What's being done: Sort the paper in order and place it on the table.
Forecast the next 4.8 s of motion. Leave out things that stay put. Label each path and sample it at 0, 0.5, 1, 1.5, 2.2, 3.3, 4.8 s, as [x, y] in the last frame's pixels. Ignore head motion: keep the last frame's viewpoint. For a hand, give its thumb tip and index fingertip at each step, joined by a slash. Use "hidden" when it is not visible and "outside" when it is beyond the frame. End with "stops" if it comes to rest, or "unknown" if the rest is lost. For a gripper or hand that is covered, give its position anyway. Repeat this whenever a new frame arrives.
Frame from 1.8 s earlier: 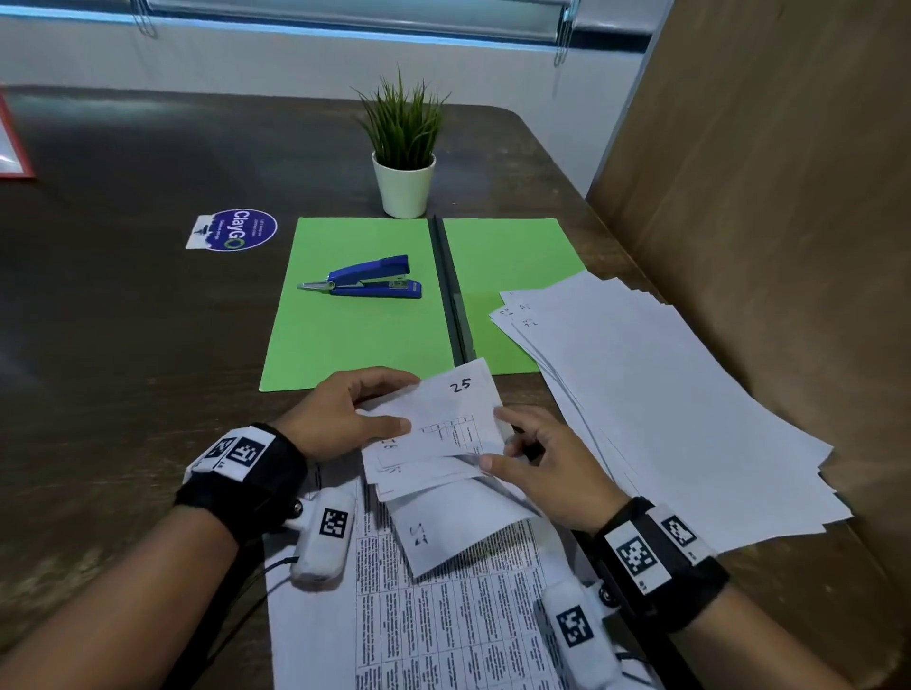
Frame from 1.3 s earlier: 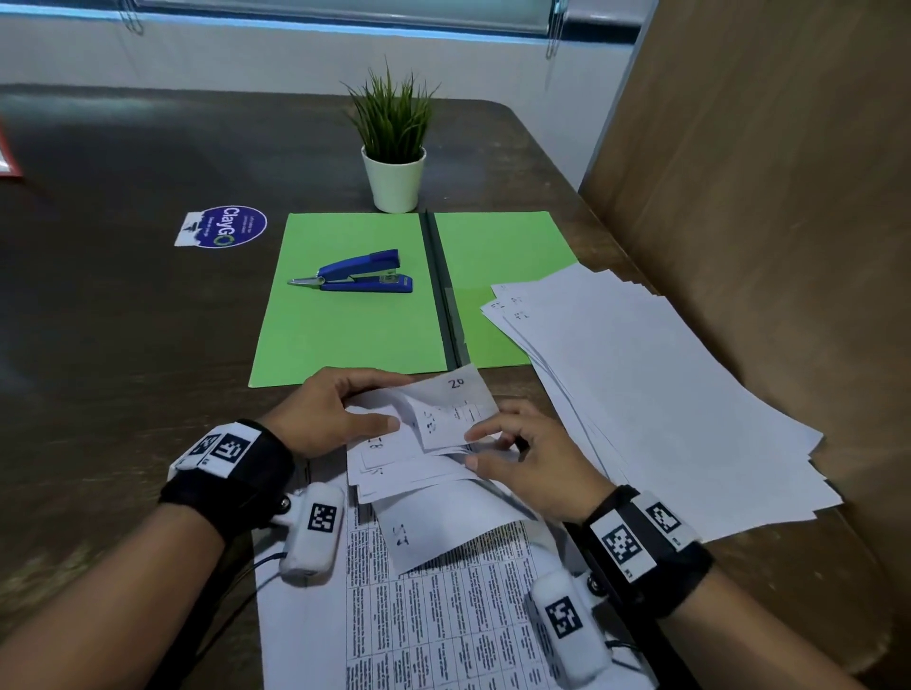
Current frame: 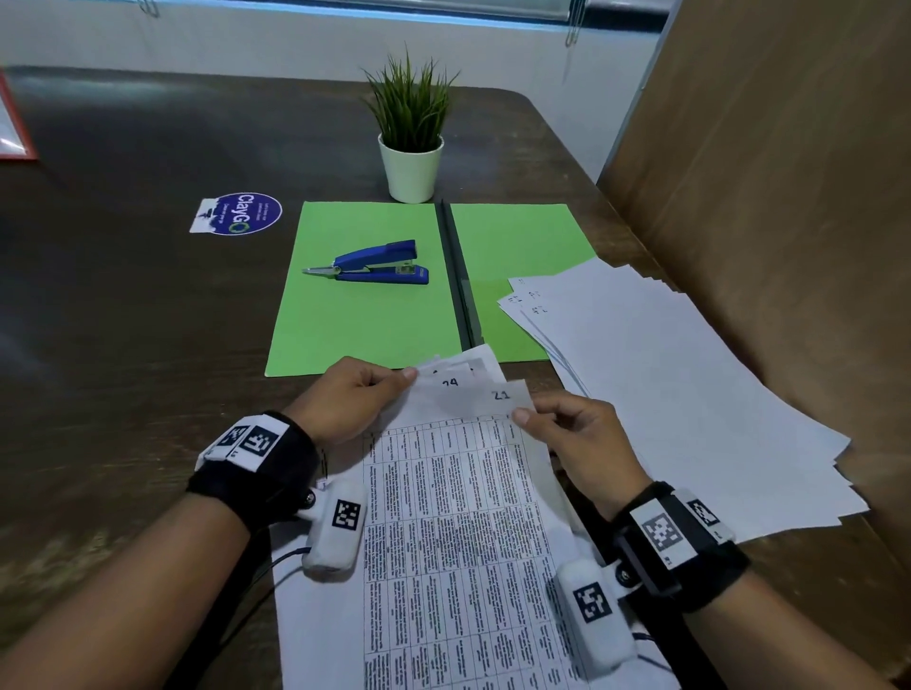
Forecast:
printed sheet numbered 21: [455, 548] [452, 560] [451, 564] [449, 566] [451, 564] [449, 562] [446, 555]
left hand: [413, 371]/[375, 418] [417, 405]/[418, 402] [417, 424]/[420, 401] [417, 428]/[423, 401] [415, 415]/[423, 399] [419, 405]/[421, 399] [423, 402]/[425, 397]
right hand: [515, 410]/[513, 411] [481, 441]/[485, 411] [465, 458]/[470, 399] [457, 459]/[464, 397] [469, 449]/[471, 414] [470, 453]/[463, 436] [456, 452]/[464, 390]

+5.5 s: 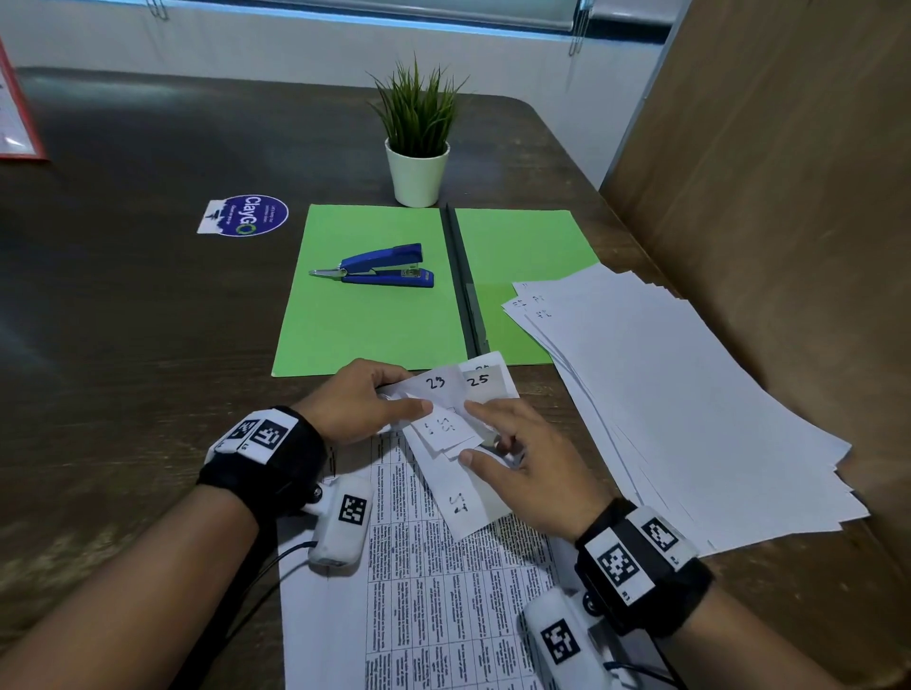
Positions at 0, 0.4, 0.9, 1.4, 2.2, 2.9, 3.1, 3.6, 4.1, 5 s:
stack of numbered printed sheets: [446, 541] [446, 539] [445, 530] [436, 531] [434, 539] [446, 525] [447, 521] [447, 517] [438, 519] [437, 523]
printed sheet numbered 18: hidden [440, 388] [435, 395] [466, 416] [562, 455] [666, 249] [678, 380] [692, 384] [678, 395] [678, 395]
printed sheet numbered 21: [450, 558] [451, 559] [449, 551] [442, 550] [444, 546] [449, 539] [450, 535] [449, 530] [442, 530] [442, 536]
left hand: [429, 403]/[430, 399] [434, 373]/[437, 400] [431, 409]/[426, 384] [422, 412]/[412, 420] [422, 402]/[404, 414] [421, 404]/[420, 402] [420, 405]/[419, 404] [422, 403]/[419, 405] [416, 345]/[427, 398] [422, 407]/[421, 401]
right hand: [463, 455]/[462, 402] [454, 459]/[452, 422] [443, 407]/[450, 407] [483, 381]/[497, 408] [591, 415]/[626, 432] [691, 253]/[697, 274] [598, 369]/[600, 381] [584, 366]/[598, 359] [481, 446]/[486, 400] [451, 400]/[455, 384]

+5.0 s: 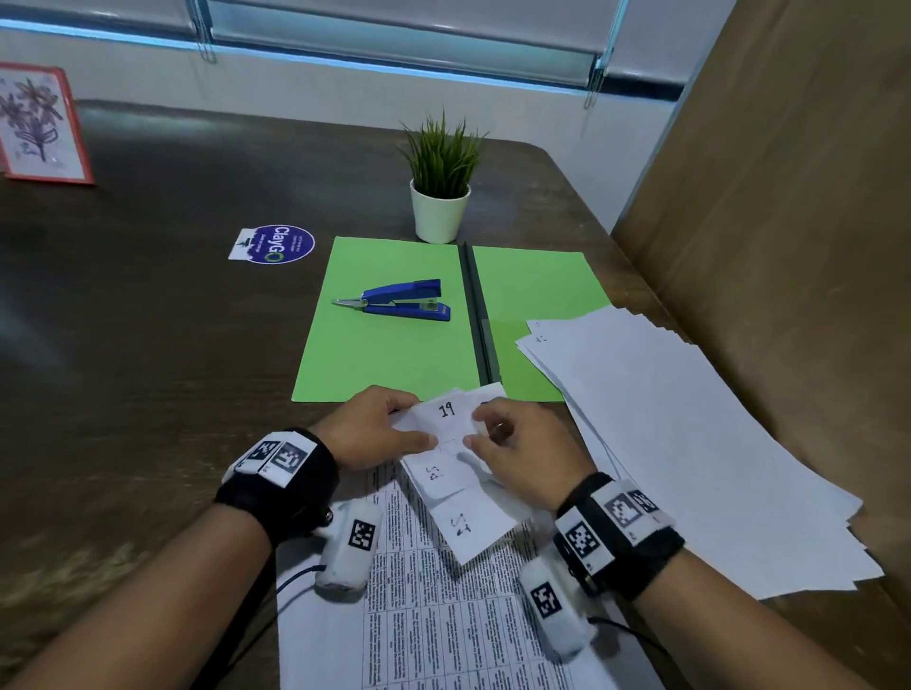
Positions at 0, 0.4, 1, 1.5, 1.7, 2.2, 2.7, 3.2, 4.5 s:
printed sheet numbered 19: [450, 420] [434, 432] [499, 466] [549, 503] [573, 507] [712, 388] [711, 316] [694, 428] [699, 449]
left hand: [436, 439]/[434, 433] [432, 451]/[428, 432] [431, 437]/[426, 435] [431, 440]/[429, 430] [432, 439]/[430, 429] [428, 440]/[430, 430] [429, 436]/[428, 433] [430, 436]/[428, 433] [434, 402]/[445, 406]
right hand: [465, 434]/[469, 418] [452, 461]/[461, 468] [525, 448]/[538, 464] [553, 468]/[529, 448] [579, 451]/[590, 479] [790, 289]/[780, 292] [719, 306]/[720, 317] [629, 405]/[628, 415] [530, 461]/[517, 448]

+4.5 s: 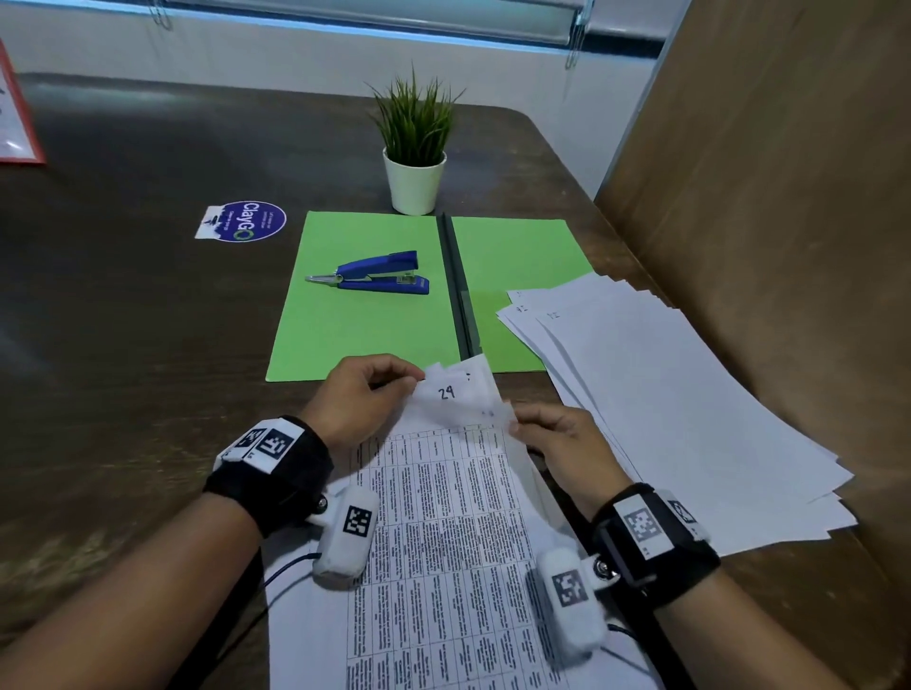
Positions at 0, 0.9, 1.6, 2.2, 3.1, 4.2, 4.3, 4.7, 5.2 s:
stack of numbered printed sheets: [436, 541] [432, 545] [431, 541] [432, 544] [428, 544] [428, 535] [423, 536] [410, 530] [408, 529]
printed sheet numbered 20: hidden hidden hidden hidden hidden [469, 392] [502, 412] [600, 454] [723, 231]
printed sheet numbered 21: [441, 555] [436, 560] [433, 555] [434, 558] [432, 557] [435, 543] [431, 544] [426, 536] [426, 536]
left hand: [412, 376]/[423, 379] [429, 398]/[426, 381] [424, 372]/[414, 407] [423, 390]/[423, 399] [416, 361]/[418, 411] [425, 395]/[412, 422] [425, 362]/[382, 415] [402, 336]/[376, 392] [407, 375]/[392, 384]
right hand: [511, 430]/[497, 418] [463, 431]/[456, 418] [475, 393]/[469, 408] [458, 424]/[462, 440] [472, 398]/[474, 457] [503, 407]/[518, 437] [520, 393]/[531, 420] [626, 386]/[641, 401] [735, 173]/[767, 214]

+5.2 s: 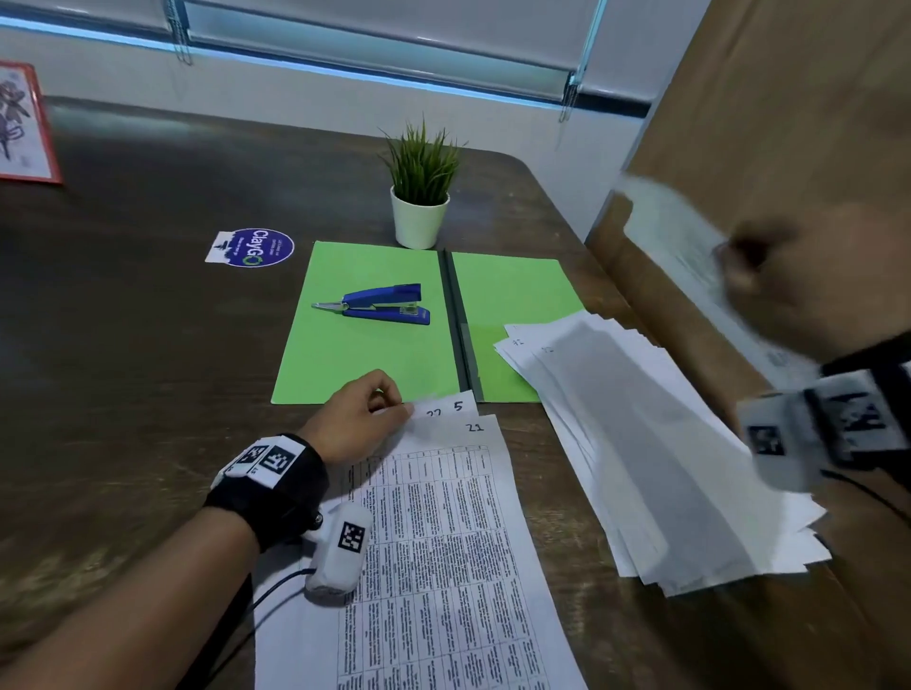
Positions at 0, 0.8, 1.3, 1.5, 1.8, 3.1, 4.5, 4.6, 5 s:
printed sheet numbered 20: [705, 285] [660, 436] [660, 436] [660, 436] [660, 436] hidden hidden hidden hidden
printed sheet numbered 21: [424, 563] [424, 567] [428, 562] [443, 557] [456, 552] [691, 418] [671, 444] stops
left hand: [409, 402]/[395, 410] [414, 422]/[402, 418] [424, 406]/[424, 424] [419, 412]/[409, 432] [405, 409]/[396, 413] [399, 419]/[419, 410] [408, 393]/[410, 425] [408, 392]/[407, 428] [405, 385]/[369, 429]
right hand: [714, 235]/[742, 271] [526, 443]/[508, 437] [488, 451]/[487, 468] [488, 460]/[488, 470] [533, 503]/[555, 529] [595, 408]/[596, 404] [449, 469]/[451, 466] [445, 458]/[454, 470] [475, 437]/[485, 468]

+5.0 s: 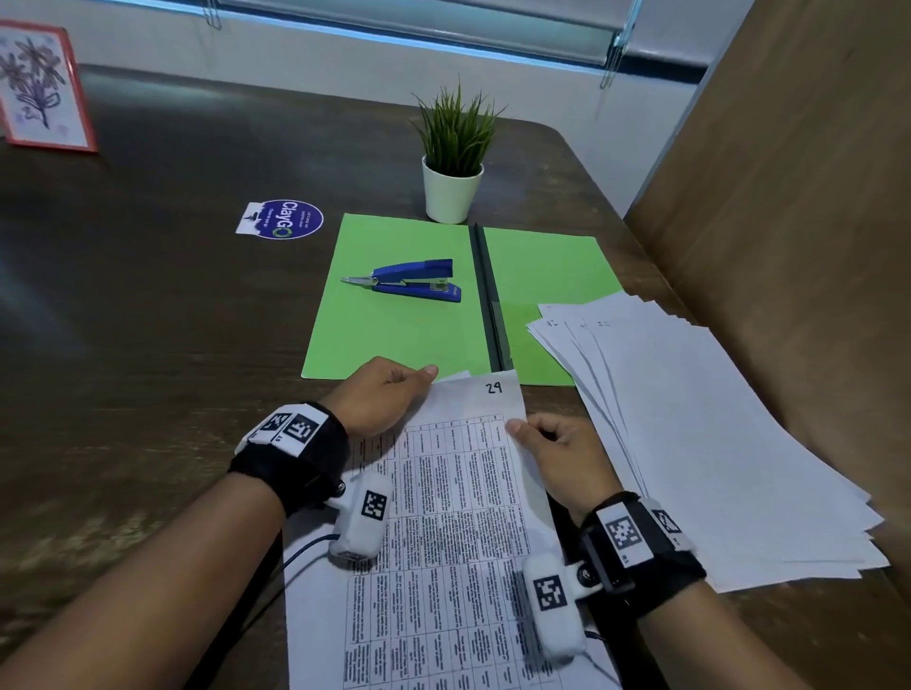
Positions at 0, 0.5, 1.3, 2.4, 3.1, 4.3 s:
printed sheet numbered 22: hidden hidden [480, 413] [528, 447] [730, 372] [721, 438]
left hand: [437, 364]/[400, 408] [442, 374]/[407, 413] [444, 378]/[412, 419] [442, 415]/[425, 419] [443, 408]/[442, 407] [446, 412]/[420, 402]
right hand: [507, 420]/[517, 452] [495, 426]/[503, 393] [475, 436]/[483, 433] [554, 428]/[570, 452] [822, 221]/[813, 250] [486, 428]/[505, 431]

